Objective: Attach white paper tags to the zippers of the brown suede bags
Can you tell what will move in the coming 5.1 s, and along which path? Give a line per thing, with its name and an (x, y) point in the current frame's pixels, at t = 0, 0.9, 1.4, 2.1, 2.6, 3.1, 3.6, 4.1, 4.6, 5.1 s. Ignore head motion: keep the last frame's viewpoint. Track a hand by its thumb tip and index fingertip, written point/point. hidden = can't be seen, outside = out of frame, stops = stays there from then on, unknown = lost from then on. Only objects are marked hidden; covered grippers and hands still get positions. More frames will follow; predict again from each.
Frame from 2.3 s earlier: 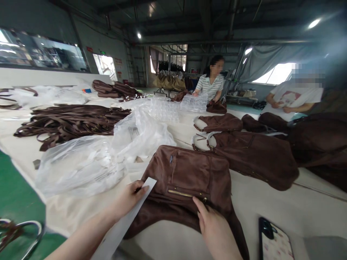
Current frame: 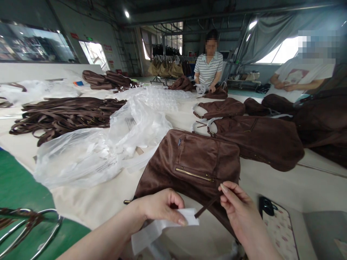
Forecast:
long white paper sleeve: (163, 226) (163, 222) (165, 212) (177, 215) (175, 203) (181, 196) (168, 187) (168, 185) (205, 175) (210, 177)
left hand: (187, 228)/(178, 223) (199, 207)/(189, 217) (208, 192)/(198, 209) (214, 196)/(206, 201) (208, 183)/(199, 193) (210, 177)/(203, 185) (209, 176)/(204, 179) stops
right hand: (224, 189)/(225, 185) (212, 194)/(207, 188) (212, 196)/(204, 184) (217, 197)/(213, 179) (215, 200)/(211, 178) (216, 200)/(209, 183) (211, 185)/(207, 188) (207, 177)/(205, 183) (207, 175)/(205, 183) (210, 177)/(210, 187)

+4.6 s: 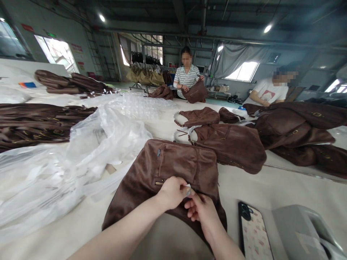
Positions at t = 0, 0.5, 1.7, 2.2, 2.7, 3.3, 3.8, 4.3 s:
long white paper sleeve: (187, 190) (192, 192) (172, 228) (165, 220) (163, 221) (162, 224) (155, 233) (157, 225)
small piece of clear tape: hidden hidden hidden hidden outside outside (255, 254) (186, 195)
left hand: (188, 188)/(189, 193) (189, 190)/(188, 194) (194, 197)/(190, 207) (191, 199)/(186, 205) (193, 199)/(187, 204) (193, 200)/(187, 205) (189, 202)/(185, 211) (188, 203)/(188, 213)
right hand: (189, 190)/(187, 199) (191, 193)/(192, 203) (191, 192)/(191, 201) (284, 246)/(275, 230) outside outside unknown

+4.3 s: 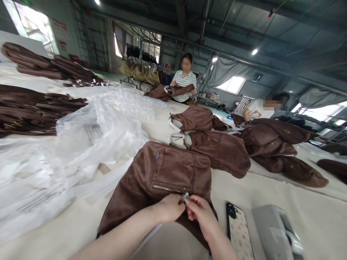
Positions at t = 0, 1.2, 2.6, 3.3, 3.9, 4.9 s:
brown suede bag with front zipper pocket: (165, 182) (165, 182) (165, 182) (165, 182) (165, 182) (170, 190)
long white paper sleeve: (157, 227) (159, 233) (189, 203) (158, 238) (170, 242) (216, 198)
left hand: (186, 205)/(186, 215) (191, 200)/(185, 212) (181, 216)/(185, 216) (191, 206)/(188, 212) (195, 214)/(195, 235) (147, 170)/(145, 170)
right hand: (185, 200)/(188, 209) (184, 204)/(184, 212) (190, 204)/(191, 220) (192, 204)/(189, 217) (195, 206)/(186, 211) (209, 201)/(212, 199)

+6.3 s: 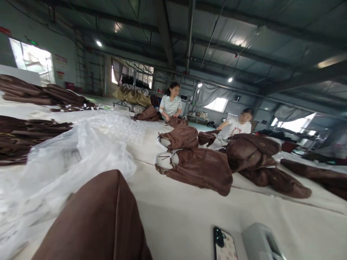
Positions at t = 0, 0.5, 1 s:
brown suede bag with front zipper pocket: hidden (202, 199) (252, 106)

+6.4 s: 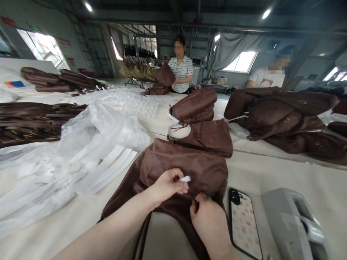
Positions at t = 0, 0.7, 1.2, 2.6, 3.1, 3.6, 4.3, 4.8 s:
brown suede bag with tassels: (176, 184) (176, 184) (172, 185) (168, 184) stops
small white paper tag: (185, 179) (181, 195) (178, 197) (171, 195) (170, 194) (173, 199) (164, 195) (164, 195)
left hand: (191, 186)/(182, 183) (181, 193)/(180, 193) (178, 196)/(176, 199) (168, 198)/(170, 202) (166, 198)/(171, 201) (169, 201)/(173, 203) (160, 198)/(164, 199) (159, 198)/(164, 199)
right hand: (199, 202)/(198, 205) (195, 206)/(191, 207) (187, 203)/(186, 208) (184, 202)/(180, 206) (181, 206)/(178, 202) (177, 201)/(177, 211) (179, 199)/(181, 206) (182, 203)/(181, 210)

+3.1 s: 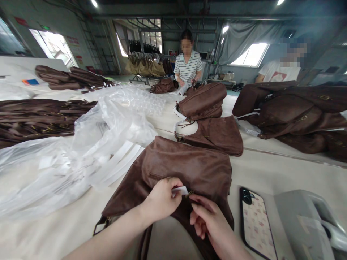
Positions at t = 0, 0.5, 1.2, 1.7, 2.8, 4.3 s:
left hand: (178, 195)/(182, 197) (180, 198)/(184, 199) (171, 194)/(175, 195) (170, 194)/(175, 195) (179, 193)/(181, 202) (182, 192)/(186, 197)
right hand: (193, 203)/(188, 199) (188, 198)/(188, 208) (190, 196)/(191, 202) (193, 200)/(192, 207) (189, 202)/(183, 201) (187, 193)/(183, 195)

